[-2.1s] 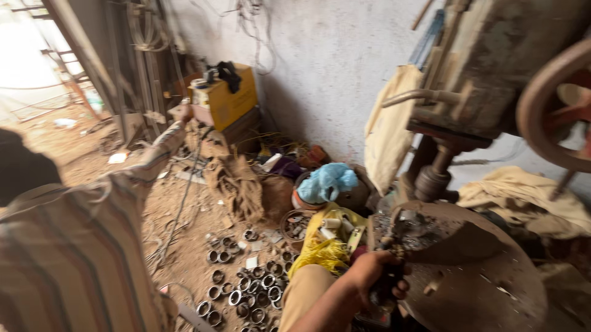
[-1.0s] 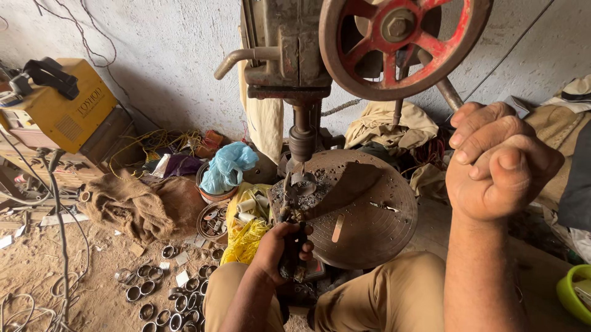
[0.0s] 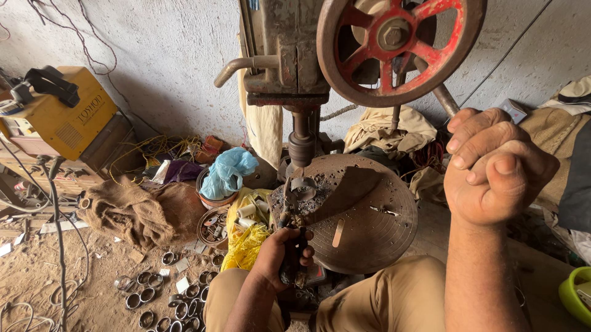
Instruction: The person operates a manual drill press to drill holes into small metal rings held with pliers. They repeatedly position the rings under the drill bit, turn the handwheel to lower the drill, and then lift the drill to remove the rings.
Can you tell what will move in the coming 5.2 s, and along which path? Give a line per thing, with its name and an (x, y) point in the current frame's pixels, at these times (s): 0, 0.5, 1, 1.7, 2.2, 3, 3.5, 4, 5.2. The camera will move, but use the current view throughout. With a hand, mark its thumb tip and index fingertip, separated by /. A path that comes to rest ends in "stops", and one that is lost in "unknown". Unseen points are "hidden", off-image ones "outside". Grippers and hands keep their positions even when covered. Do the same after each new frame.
drill press feed lever: (445, 99) (442, 100) (444, 100) (457, 104) (457, 112) (446, 107) stops
right hand: (499, 156)/(484, 178) (491, 169)/(471, 184) (493, 167)/(473, 184) (497, 153)/(481, 179) (495, 164)/(481, 188) (499, 163)/(484, 184) (497, 164)/(484, 183) (496, 165)/(479, 186) (494, 170)/(480, 190)

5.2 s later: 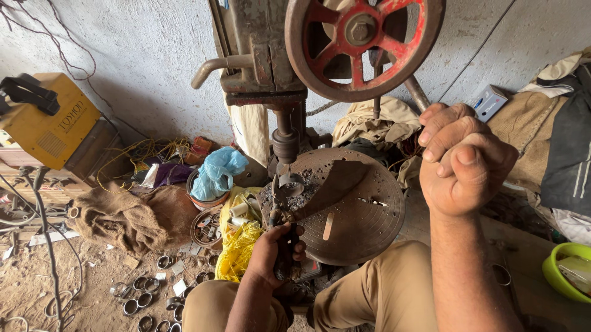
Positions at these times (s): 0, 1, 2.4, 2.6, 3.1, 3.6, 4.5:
right hand: (462, 151)/(454, 171) (461, 151)/(452, 167) (467, 144)/(462, 168) (468, 144)/(466, 169) stops

